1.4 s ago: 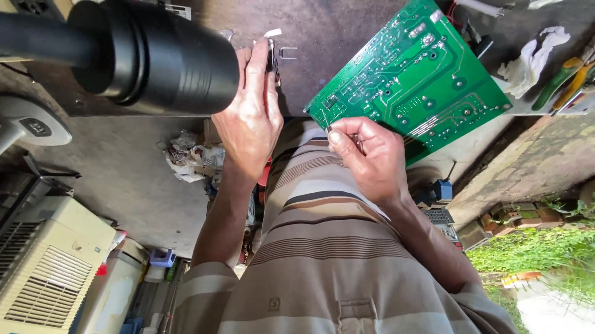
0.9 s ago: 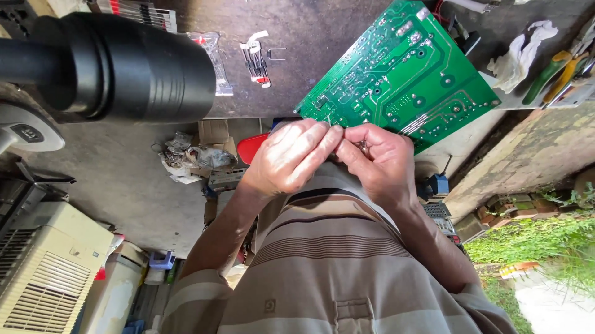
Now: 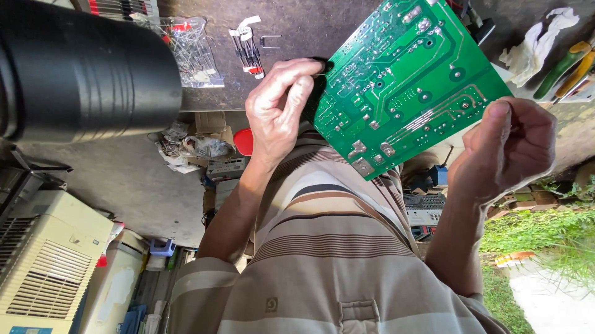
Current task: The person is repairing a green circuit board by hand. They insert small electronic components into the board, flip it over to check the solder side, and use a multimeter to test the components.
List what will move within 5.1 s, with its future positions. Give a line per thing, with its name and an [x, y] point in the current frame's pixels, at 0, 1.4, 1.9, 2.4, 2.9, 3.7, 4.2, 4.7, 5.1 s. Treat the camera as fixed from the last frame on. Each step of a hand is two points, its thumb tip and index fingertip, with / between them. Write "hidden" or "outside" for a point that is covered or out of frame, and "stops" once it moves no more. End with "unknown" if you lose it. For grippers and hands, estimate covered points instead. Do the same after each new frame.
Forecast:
green circuit board: [409, 88] [413, 93] [416, 95] [405, 99] [408, 104] [411, 105] [417, 103] [421, 94] [432, 72]
small black diode: [321, 72] hidden [331, 76] hidden hidden hidden hidden [318, 79] [299, 54]
left hand: [307, 79]/[316, 69] [324, 76]/[333, 71] [323, 76]/[330, 71] [319, 73]/[328, 69] [327, 81]/[328, 82] [331, 80]/[333, 81] [324, 87]/[333, 85] [304, 77]/[309, 67] [300, 67]/[296, 62]
right hand: [499, 106]/[496, 112] [479, 98]/[504, 88] [479, 96]/[507, 85] [478, 95]/[496, 85] [481, 95]/[499, 78] [476, 94]/[491, 82] [481, 88]/[495, 73] [500, 83]/[515, 88] [552, 106]/[580, 80]

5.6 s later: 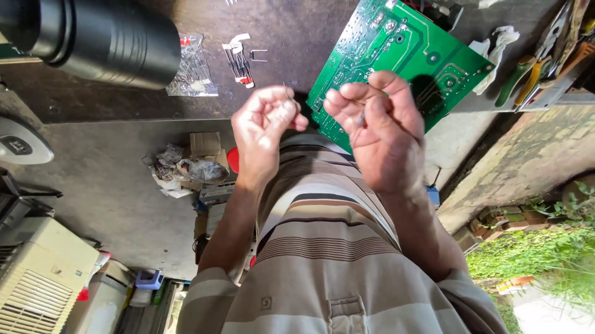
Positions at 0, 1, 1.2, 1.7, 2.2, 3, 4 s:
small black diode: [285, 91] [300, 126] [309, 124] [304, 123] [304, 126] [298, 127] [295, 70]
left hand: [292, 104]/[292, 94] [296, 123]/[295, 112] [286, 127]/[288, 120] [280, 125]/[280, 117] [274, 127]/[279, 121] [268, 128]/[273, 122] [293, 116]/[296, 114]
right hand: [371, 99]/[371, 79] [320, 103]/[321, 95] [324, 101]/[328, 97] [304, 113]/[316, 108] [294, 127]/[296, 110] [297, 125]/[300, 108] [430, 164]/[437, 157]

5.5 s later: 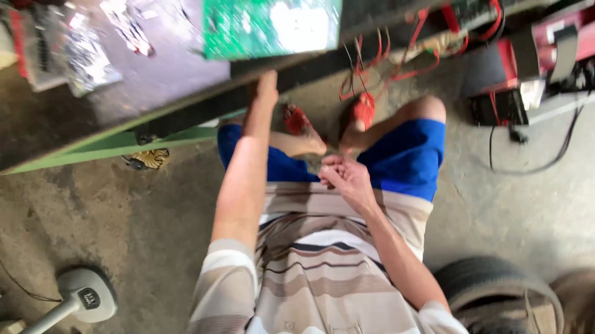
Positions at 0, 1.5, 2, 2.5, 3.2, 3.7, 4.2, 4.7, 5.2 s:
black and yellow electric screwdriver: hidden [306, 196] [292, 206] [279, 214] [224, 220] [285, 194] [298, 176] [261, 167] [255, 194]
long metal screwdriver bit: hidden [273, 176] [282, 182] [255, 96] outside stops
left hand: [270, 88]/[257, 71] [275, 198]/[276, 177] [299, 196]/[296, 189] [288, 217]/[286, 205] [192, 214]/[211, 201] [241, 183]/[252, 176] [263, 166]/[265, 163] [214, 149]/[203, 152] outside
right hand: [324, 169]/[324, 164] [322, 205]/[319, 186] [239, 203]/[242, 199] unknown

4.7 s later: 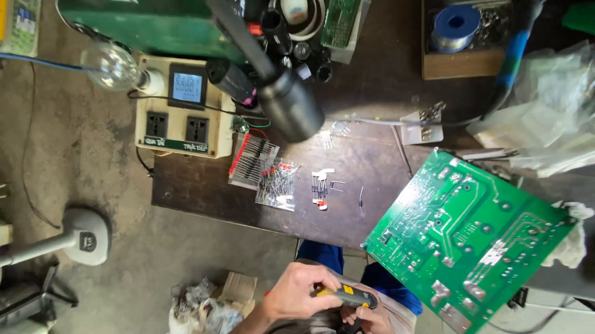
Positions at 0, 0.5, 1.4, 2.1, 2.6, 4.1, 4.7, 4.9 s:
black and yellow electric screwdriver: [348, 296] [340, 320] [328, 306] [321, 312] [324, 302] [321, 304] [319, 303] [319, 299]
black gooseneck lamp: [290, 107] [285, 132] [257, 82] [253, 85] [274, 59] [291, 50] stops
left hand: [339, 294]/[332, 292] [313, 83]/[297, 44] [302, 30]/[281, 1] [290, 57]/[273, 31] [315, 33]/[286, 7] [290, 104]/[282, 99] [279, 88]/[271, 75] [245, 125]/[246, 101]
right hand: [357, 310]/[344, 301] outside/[338, 323] [349, 324]/[334, 308] [342, 333]/[333, 309] [344, 320]/[332, 299] [341, 327]/[329, 307] [339, 326]/[325, 303] [338, 325]/[325, 302]

